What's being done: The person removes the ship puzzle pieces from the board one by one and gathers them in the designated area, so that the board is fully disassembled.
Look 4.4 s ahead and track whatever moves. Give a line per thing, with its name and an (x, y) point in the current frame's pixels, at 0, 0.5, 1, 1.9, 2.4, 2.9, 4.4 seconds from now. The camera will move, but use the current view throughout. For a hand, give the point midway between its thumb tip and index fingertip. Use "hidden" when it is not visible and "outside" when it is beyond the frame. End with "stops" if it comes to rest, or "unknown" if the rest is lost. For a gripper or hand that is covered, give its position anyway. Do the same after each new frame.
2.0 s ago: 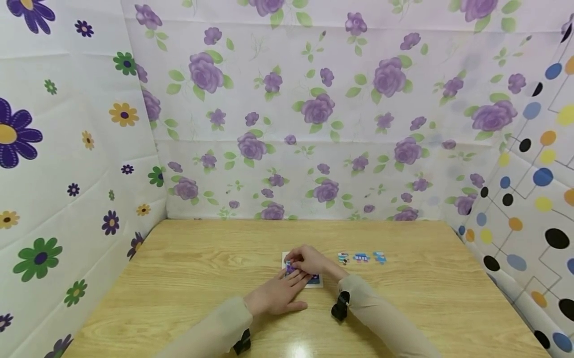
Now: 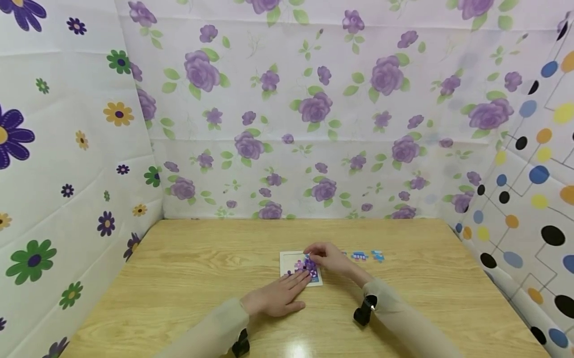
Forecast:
purple and blue puzzle piece: (309, 264) (321, 266) (331, 272) (345, 280) stops
right hand: (303, 252) (314, 256) (325, 263) (340, 270) (343, 269) (342, 271) (318, 259)

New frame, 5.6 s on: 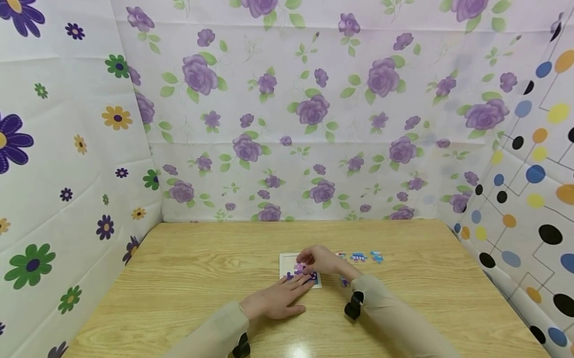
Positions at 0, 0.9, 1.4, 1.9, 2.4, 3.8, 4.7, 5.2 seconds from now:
pink and purple puzzle piece: (300, 267) (300, 267) (300, 265) (303, 261) (313, 263) (355, 268) (366, 276) (365, 276)
right hand: (296, 264) (295, 260) (295, 260) (298, 251) (309, 253) (347, 257) (358, 264) (358, 266)

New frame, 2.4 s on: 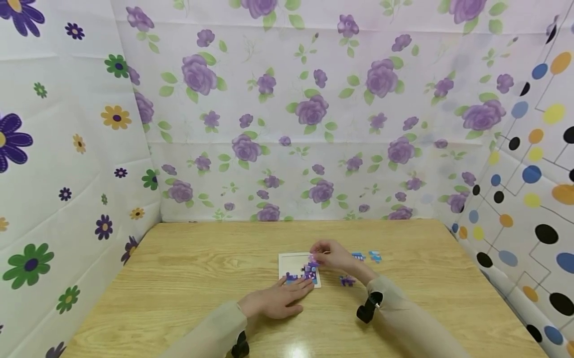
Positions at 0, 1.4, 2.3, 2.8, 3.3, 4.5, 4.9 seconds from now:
pink and purple puzzle piece: (312, 263) (354, 268) (365, 276) (364, 275) (365, 277) stops
right hand: (308, 253) (346, 257) (356, 264) (356, 266) (358, 268) (324, 255) (313, 257)

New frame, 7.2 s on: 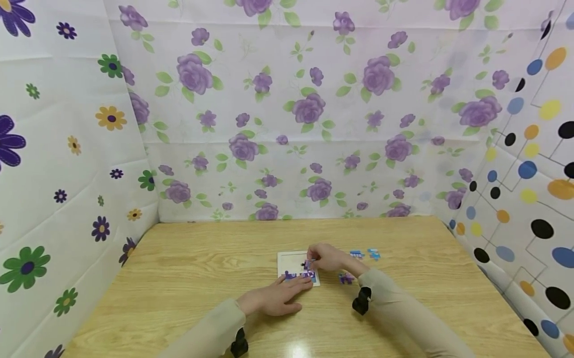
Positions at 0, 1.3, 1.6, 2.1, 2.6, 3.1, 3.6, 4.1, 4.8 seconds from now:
purple and white puzzle piece: (308, 265) (333, 262) (340, 264) (352, 266) (369, 269) (378, 271) (382, 273) stops
right hand: (307, 262) (329, 257) (335, 259) (347, 259) (363, 262) (373, 263) (376, 267) (375, 267) (344, 253)

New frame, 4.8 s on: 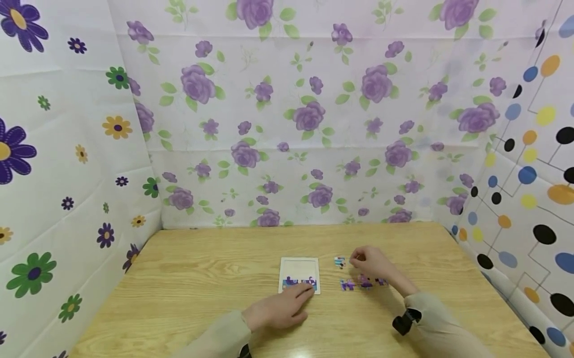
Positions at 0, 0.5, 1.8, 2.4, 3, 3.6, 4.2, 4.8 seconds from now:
blue corner puzzle piece: (288, 282) (288, 282) (285, 275) (293, 272) (309, 273) (325, 280) (342, 293) (351, 305)
right hand: (345, 259) (309, 264) (282, 271) (290, 266) (303, 267) (320, 273) (336, 284) (347, 296)

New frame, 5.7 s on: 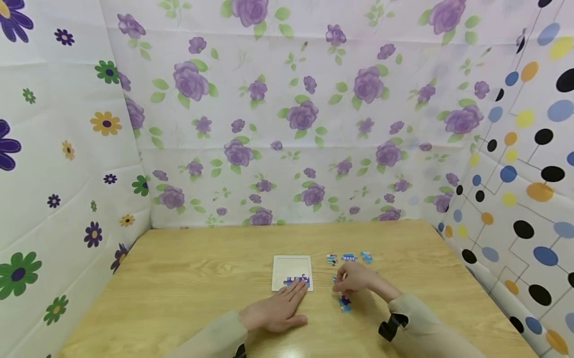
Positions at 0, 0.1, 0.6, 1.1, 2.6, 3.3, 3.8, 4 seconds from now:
blue edge puzzle piece with ship hull: (291, 281) (291, 281) (291, 281) (291, 281) (291, 282) (294, 272) (306, 271) (314, 270)
right hand: (331, 286) (327, 284) (306, 274) (294, 271) (291, 276) (293, 267) (305, 265) (312, 264)

